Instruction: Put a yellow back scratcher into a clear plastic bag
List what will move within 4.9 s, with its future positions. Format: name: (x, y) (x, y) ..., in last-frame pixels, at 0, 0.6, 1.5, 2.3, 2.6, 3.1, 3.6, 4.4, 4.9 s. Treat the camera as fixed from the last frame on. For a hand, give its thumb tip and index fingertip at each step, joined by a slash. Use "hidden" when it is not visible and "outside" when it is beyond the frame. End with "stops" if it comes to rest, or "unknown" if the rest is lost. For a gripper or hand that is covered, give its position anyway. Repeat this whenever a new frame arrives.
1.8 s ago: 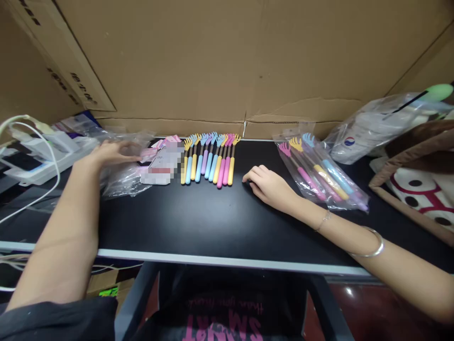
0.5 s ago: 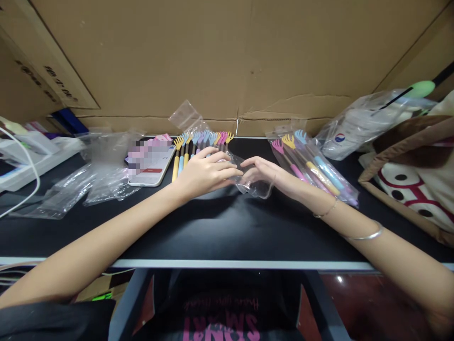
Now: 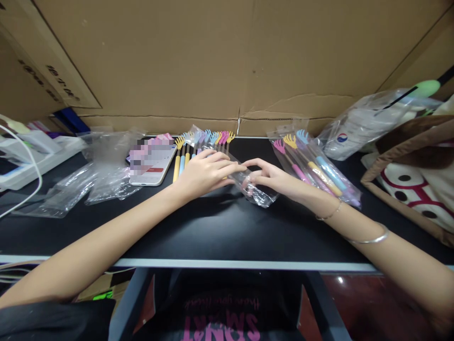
clear plastic bag: (233, 169) (233, 170) (228, 169) (232, 152) (235, 164) (234, 172) (235, 176) stops
yellow back scratcher: (228, 147) (228, 147) (228, 147) (228, 147) (228, 147) (228, 147) (228, 147) (228, 147) (229, 158)
left hand: (234, 178)/(242, 168) (227, 176)/(247, 167) (231, 172)/(234, 169) (228, 170)/(238, 161) (228, 167)/(232, 162) (225, 173)/(223, 173) (227, 174)/(237, 164) (225, 169)/(226, 170) (226, 169)/(223, 171)
right hand: (247, 180)/(242, 169) (242, 183)/(238, 167) (239, 186)/(240, 169) (251, 176)/(240, 158) (258, 168)/(243, 166) (257, 179)/(245, 177) (250, 177)/(240, 177) (245, 168)/(235, 163) (240, 170)/(229, 165)

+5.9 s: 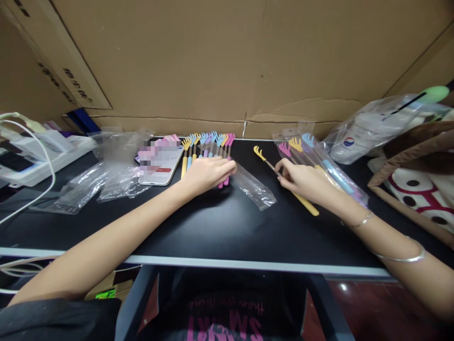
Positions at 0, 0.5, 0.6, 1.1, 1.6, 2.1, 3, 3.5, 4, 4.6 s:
yellow back scratcher: (282, 178) (285, 164) (287, 168) (292, 176) (341, 212) (330, 229) (307, 233) (288, 200) (270, 187) (257, 178)
left hand: (231, 169)/(228, 174) (234, 178)/(236, 170) (235, 178)/(235, 170) (235, 180)/(234, 173) (236, 182)/(232, 176) (238, 180)/(234, 177) (241, 180)/(237, 181) (241, 177)/(237, 178) (242, 177)/(240, 175) (240, 188)/(243, 180)
right hand: (281, 177)/(278, 172) (288, 168)/(285, 164) (287, 172)/(285, 167) (308, 184)/(303, 180) (362, 230)/(356, 216) (356, 243)/(345, 228) (328, 240)/(320, 233) (305, 207)/(301, 205) (281, 193)/(276, 188) (269, 184)/(260, 177)

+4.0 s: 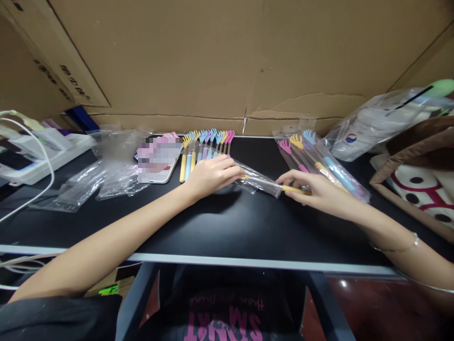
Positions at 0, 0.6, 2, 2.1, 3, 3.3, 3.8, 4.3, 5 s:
clear plastic bag: (243, 176) (240, 173) (245, 176) (245, 176) (241, 179) (241, 175) (239, 174) (243, 176) (265, 179)
yellow back scratcher: (270, 185) (257, 175) (265, 176) (264, 176) (264, 177) (265, 171) (260, 170) (259, 172) (258, 173)
left hand: (242, 175)/(240, 173) (240, 185)/(243, 177) (229, 172)/(238, 161) (229, 172)/(238, 161) (234, 175)/(239, 167) (229, 171)/(234, 162) (232, 170)/(236, 163) (233, 179)/(240, 166) (236, 180)/(242, 163)
right hand: (281, 190)/(276, 186) (269, 182)/(260, 175) (279, 182)/(272, 173) (279, 181)/(272, 173) (278, 182)/(273, 170) (287, 177)/(283, 168) (284, 175)/(283, 166) (284, 177)/(282, 169) (280, 178)/(276, 174)

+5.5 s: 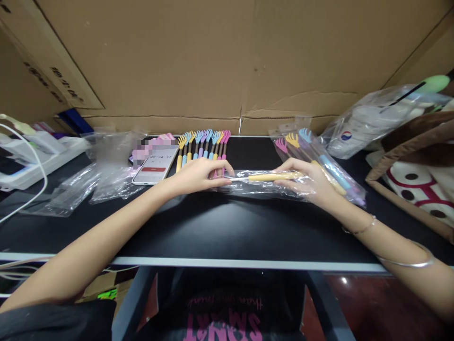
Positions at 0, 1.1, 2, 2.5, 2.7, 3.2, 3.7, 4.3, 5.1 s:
clear plastic bag: (259, 184) (260, 180) (259, 172) (262, 169) (263, 168) (263, 160) (260, 158) (261, 161) (263, 172)
yellow back scratcher: (248, 178) (250, 175) (249, 168) (257, 163) (261, 161) (265, 157) (266, 154) (267, 156) (256, 168)
left hand: (231, 181)/(229, 178) (230, 180)/(229, 178) (226, 171)/(230, 166) (223, 164)/(224, 163) (223, 166)/(226, 162) (220, 159)/(229, 153) (219, 153)/(229, 151) (223, 160)/(230, 157) (227, 175)/(239, 168)
right hand: (272, 181)/(275, 176) (275, 177)/(278, 172) (285, 166)/(278, 165) (292, 159)/(288, 155) (298, 155)/(295, 153) (306, 150)/(305, 151) (308, 147)/(306, 148) (309, 148)/(310, 148) (290, 161)/(295, 160)

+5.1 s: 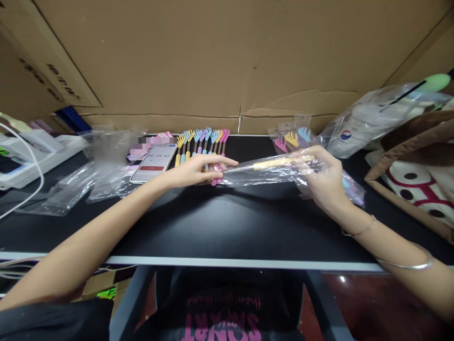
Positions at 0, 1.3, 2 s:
clear plastic bag: (262, 170) (251, 172) (249, 171)
yellow back scratcher: (255, 167) (245, 167) (242, 167)
left hand: (226, 174)/(238, 167) (225, 176)/(229, 168) (224, 174)/(226, 167)
right hand: (289, 160)/(294, 159) (290, 158)/(280, 156) (285, 163)/(282, 162)

